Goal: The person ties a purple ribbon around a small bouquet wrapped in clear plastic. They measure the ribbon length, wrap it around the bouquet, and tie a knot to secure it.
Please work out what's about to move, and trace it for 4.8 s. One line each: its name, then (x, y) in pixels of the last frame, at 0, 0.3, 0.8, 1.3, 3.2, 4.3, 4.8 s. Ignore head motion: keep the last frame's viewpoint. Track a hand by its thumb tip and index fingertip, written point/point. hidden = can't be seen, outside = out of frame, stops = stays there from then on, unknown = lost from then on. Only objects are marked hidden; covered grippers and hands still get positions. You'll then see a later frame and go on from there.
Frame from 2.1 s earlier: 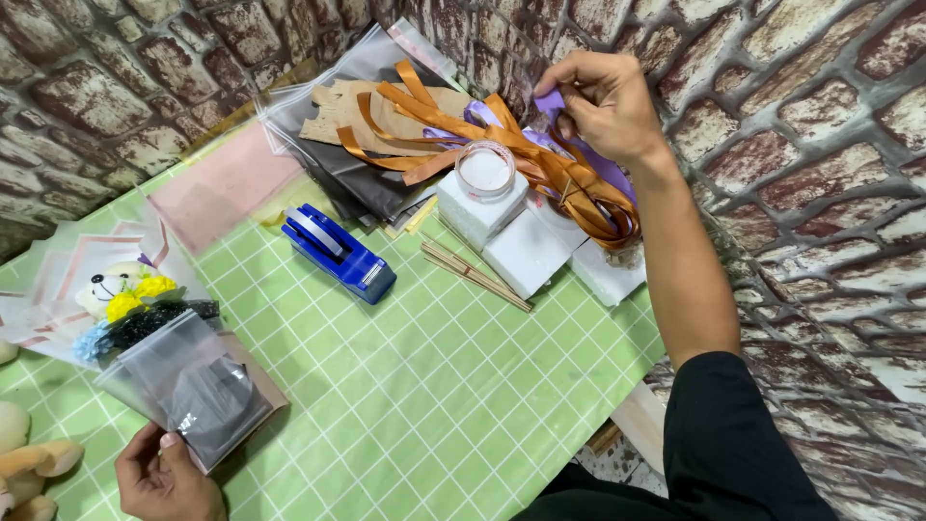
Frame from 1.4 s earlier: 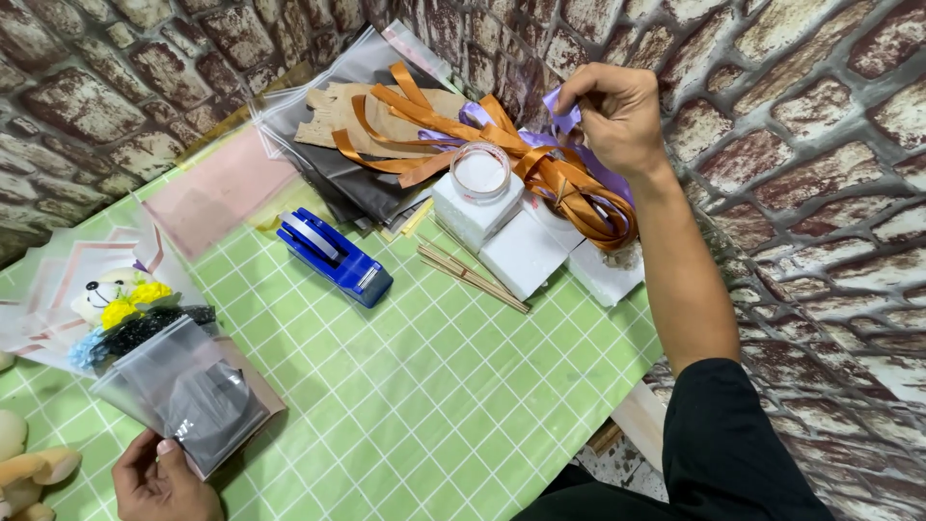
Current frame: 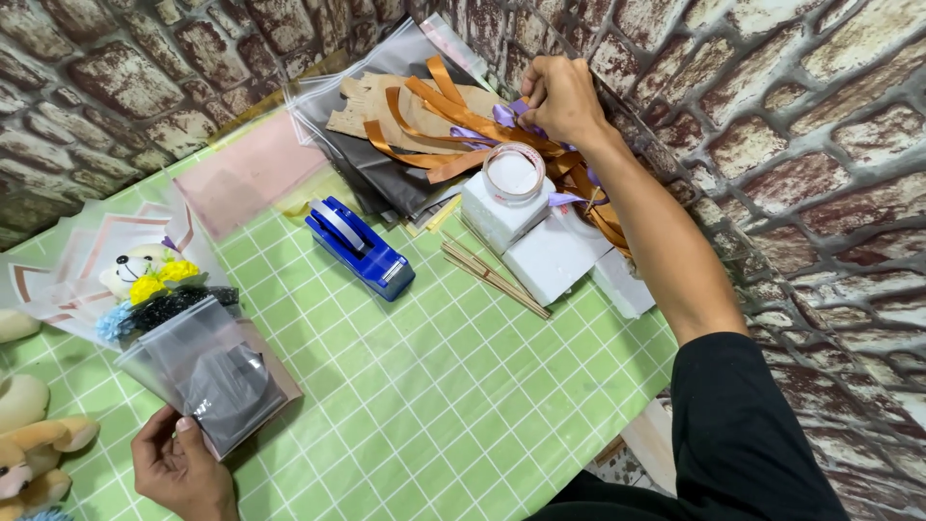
shorter purple satin ribbon: (521, 111) (525, 112) (557, 75) (599, 122) (308, 318) (380, 398) (411, 415)
left hand: (180, 419)/(168, 410) (180, 420)/(167, 411) (156, 443)/(139, 429) (355, 391)/(355, 381) outside (452, 420)/(408, 377) (431, 425)/(424, 421)
right hand: (524, 107)/(524, 102) (517, 113)/(521, 107) (545, 34)/(549, 36) (593, 68)/(580, 49) (535, 128)/(536, 134) (402, 404)/(412, 399) (434, 450)/(450, 436)

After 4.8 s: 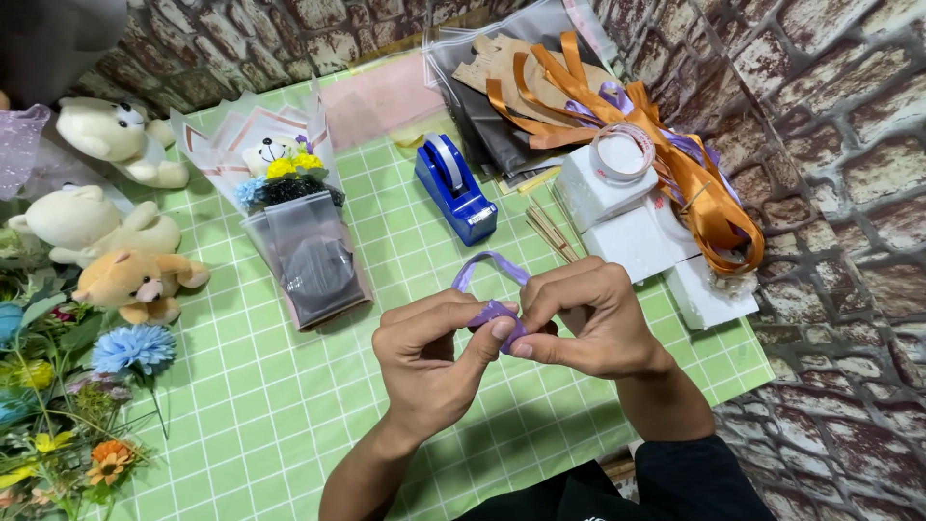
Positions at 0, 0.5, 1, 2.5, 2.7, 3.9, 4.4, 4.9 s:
shorter purple satin ribbon: (496, 313) (508, 325) (401, 294) (328, 338) (346, 321) (494, 291) (494, 289) (551, 293)
long purple satin ribbon: (686, 145) (686, 145) (686, 145) (686, 145) (686, 145) (629, 95) (636, 27) (652, 121)
left hand: (514, 323)/(508, 319) (520, 327)/(515, 309) (263, 292)/(240, 285) unknown
right hand: (508, 348)/(522, 344) (512, 355)/(527, 353) (531, 304)/(530, 305) (590, 245)/(591, 209) (593, 245)/(596, 219) (670, 101)/(644, 110) (666, 51)/(656, 20) (661, 93)/(671, 76)

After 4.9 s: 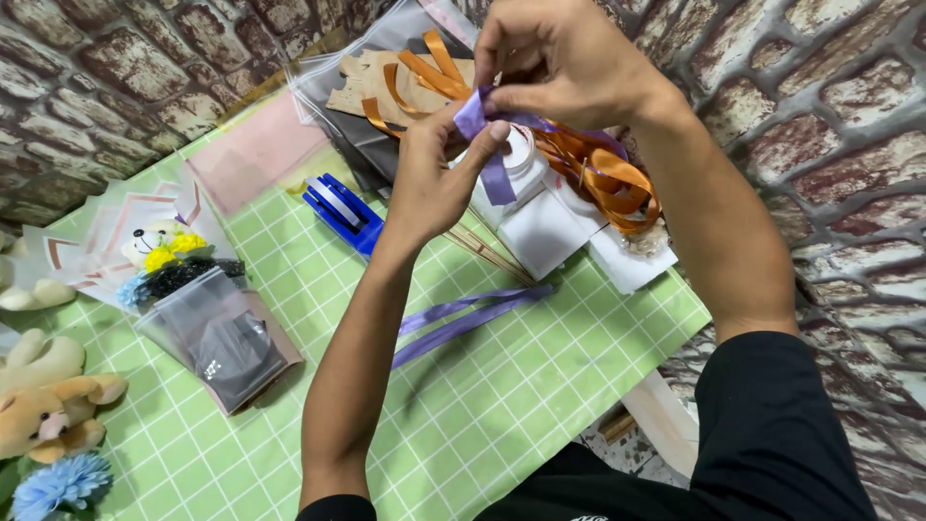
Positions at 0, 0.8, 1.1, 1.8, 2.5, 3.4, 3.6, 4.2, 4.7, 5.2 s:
shorter purple satin ribbon: (456, 318) (456, 318) (456, 318) (456, 318) (432, 337) (532, 172) stops
long purple satin ribbon: (485, 130) (321, 163) (290, 192) (252, 331) (213, 412) (215, 456) (249, 442) (270, 422) (322, 374) (298, 400)
right hand: (484, 100)/(484, 84) (556, 89)/(552, 100) (560, 59)/(555, 66) (461, 172)/(448, 182) (443, 347)/(431, 322) (305, 445)/(258, 385) (299, 376)/(275, 377) (455, 226)/(431, 224) (389, 389)/(378, 371) (386, 304)/(376, 309)

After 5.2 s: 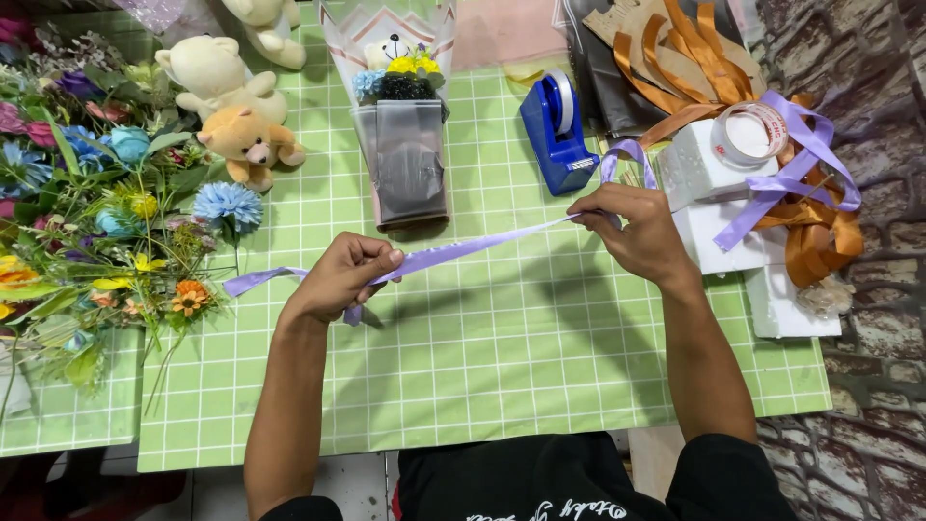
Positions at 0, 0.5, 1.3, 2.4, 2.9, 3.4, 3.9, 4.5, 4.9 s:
long purple satin ribbon: (456, 250) (503, 248) (483, 235) (395, 232) (338, 251) (441, 299) (447, 292) (415, 228) (431, 235)
left hand: (405, 250)/(391, 280) (528, 281)/(491, 222) (436, 261)/(440, 248) (165, 260)/(174, 290) outside (451, 306)/(450, 315) (411, 286)/(410, 295) (223, 246)/(227, 254) (241, 255)/(230, 272)
right hand: (574, 214)/(567, 213) (542, 229)/(536, 230) (578, 196)/(572, 206) (644, 178)/(624, 174) (655, 199)/(636, 193) (454, 308)/(438, 260) (481, 295)/(490, 303) (587, 195)/(617, 209) (595, 206)/(618, 227)

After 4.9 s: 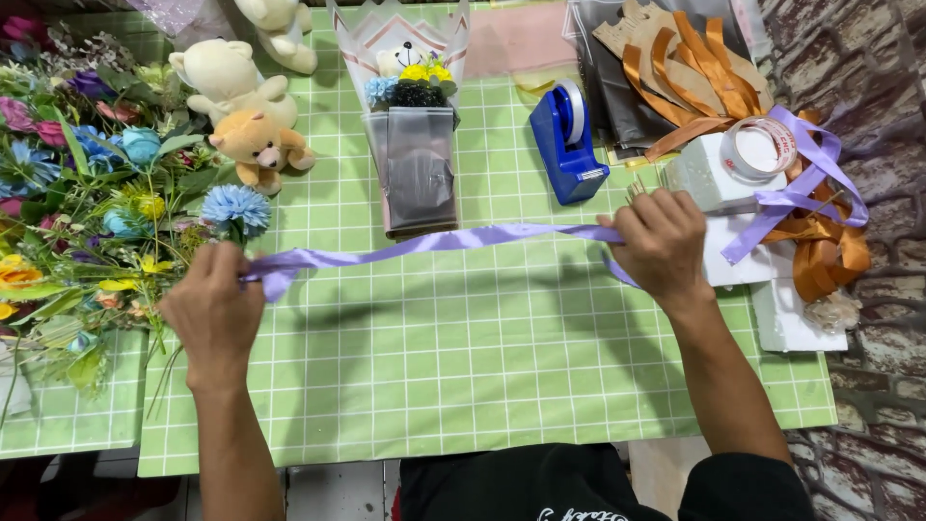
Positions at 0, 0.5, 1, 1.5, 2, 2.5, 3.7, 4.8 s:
long purple satin ribbon: (441, 242) (457, 259) (442, 250) (434, 256) (400, 242) (391, 230) (423, 206) (418, 228)
small wrapped teddy bear bouquet: (415, 126) (415, 126) (415, 126) (415, 126) (431, 157) stops
left hand: (250, 259)/(239, 276) (389, 262)/(385, 250) (387, 258)/(385, 265) (370, 262)/(374, 224) (380, 237)/(385, 230) (332, 216)/(322, 251) (437, 207)/(438, 213) (453, 270)/(451, 258)
right hand: (606, 216)/(629, 237) (515, 235)/(509, 222) (492, 260)/(487, 233) (487, 242)/(471, 217) (495, 214)/(485, 209) (526, 189)/(557, 210) (366, 133)/(329, 88) (504, 322)/(506, 323)

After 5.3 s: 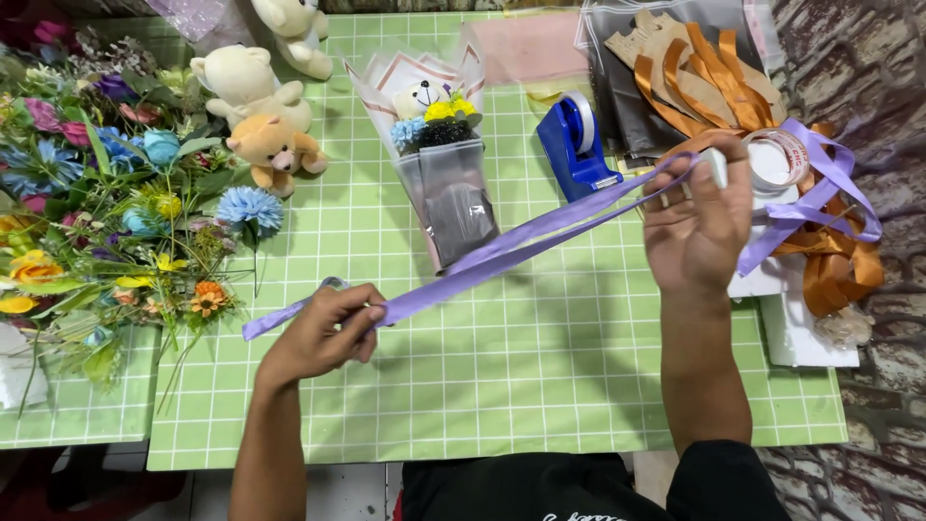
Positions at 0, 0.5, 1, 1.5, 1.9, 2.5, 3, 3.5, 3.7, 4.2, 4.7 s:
long purple satin ribbon: (492, 265) (486, 220) (465, 246) (439, 223) (455, 213) (456, 230) (446, 211) (477, 261) (447, 235) (326, 235) (350, 259)
left hand: (381, 309)/(383, 328) (359, 269)/(360, 285) (410, 249)/(405, 265) (227, 262)/(224, 255) (296, 298)/(288, 267) (417, 239)/(406, 250) (223, 224)/(230, 240) (470, 254)/(460, 272) (371, 213)/(372, 233) (52, 228)/(83, 229) outside/(30, 333)
right hand: (701, 163)/(721, 143) (663, 167)/(682, 145) (512, 234)/(529, 250) (662, 177)/(657, 179) (653, 200)/(652, 155) (501, 217)/(512, 217) (661, 228)/(667, 200) (490, 262)/(503, 278) (526, 243)/(533, 266) (550, 236)/(548, 246) (620, 227)/(618, 231)

